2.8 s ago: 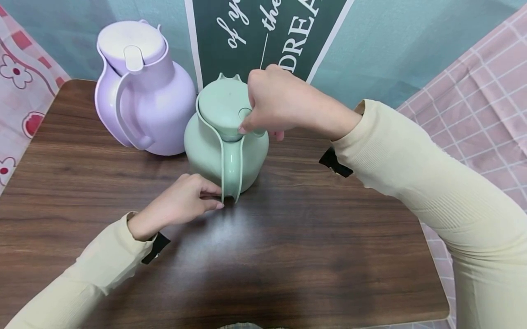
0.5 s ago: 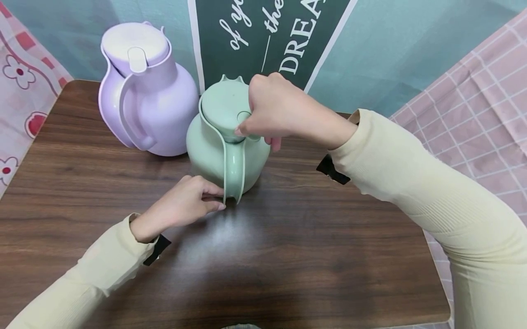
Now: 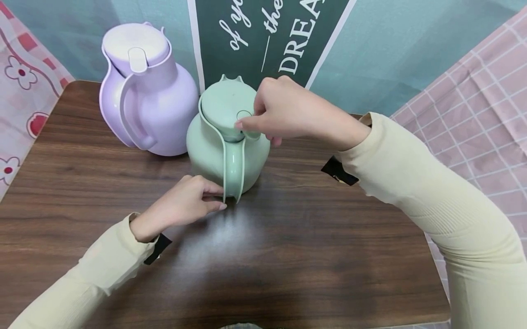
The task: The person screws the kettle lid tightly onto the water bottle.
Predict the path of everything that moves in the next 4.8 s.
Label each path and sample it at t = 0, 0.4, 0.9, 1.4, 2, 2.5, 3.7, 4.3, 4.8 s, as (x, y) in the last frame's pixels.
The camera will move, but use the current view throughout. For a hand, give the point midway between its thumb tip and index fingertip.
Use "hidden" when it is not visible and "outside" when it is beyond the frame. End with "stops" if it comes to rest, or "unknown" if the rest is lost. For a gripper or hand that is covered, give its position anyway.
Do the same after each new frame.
green thermos kettle: (228, 149) (228, 149) (228, 149) (228, 150) (227, 149) (228, 149) (228, 145) (229, 139) (229, 133)
green kettle lid: (230, 105) (232, 105) (232, 105) (232, 105) (232, 105) (232, 104) (232, 101) (232, 95) (232, 89)
left hand: (231, 204) (230, 203) (231, 204) (231, 204) (232, 202) (231, 206) (225, 206) (225, 197) (225, 190)
right hand: (258, 131) (271, 134) (277, 144) (272, 163) (260, 176) (254, 177) (254, 173) (254, 168) (254, 163)

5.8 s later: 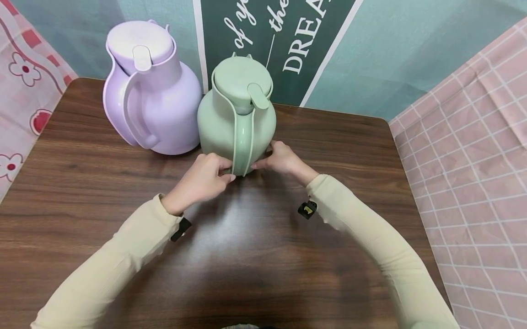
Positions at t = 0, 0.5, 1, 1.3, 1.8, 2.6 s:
green thermos kettle: (237, 122) (240, 116) (241, 108) (242, 105) (241, 102) (242, 99)
green kettle lid: (242, 80) (245, 72) (247, 65) (247, 60) (247, 57) (247, 55)
left hand: (235, 179) (233, 170) (230, 160) (231, 155) (230, 150) (230, 148)
right hand: (260, 157) (261, 152) (262, 147) (261, 143) (261, 141) (261, 137)

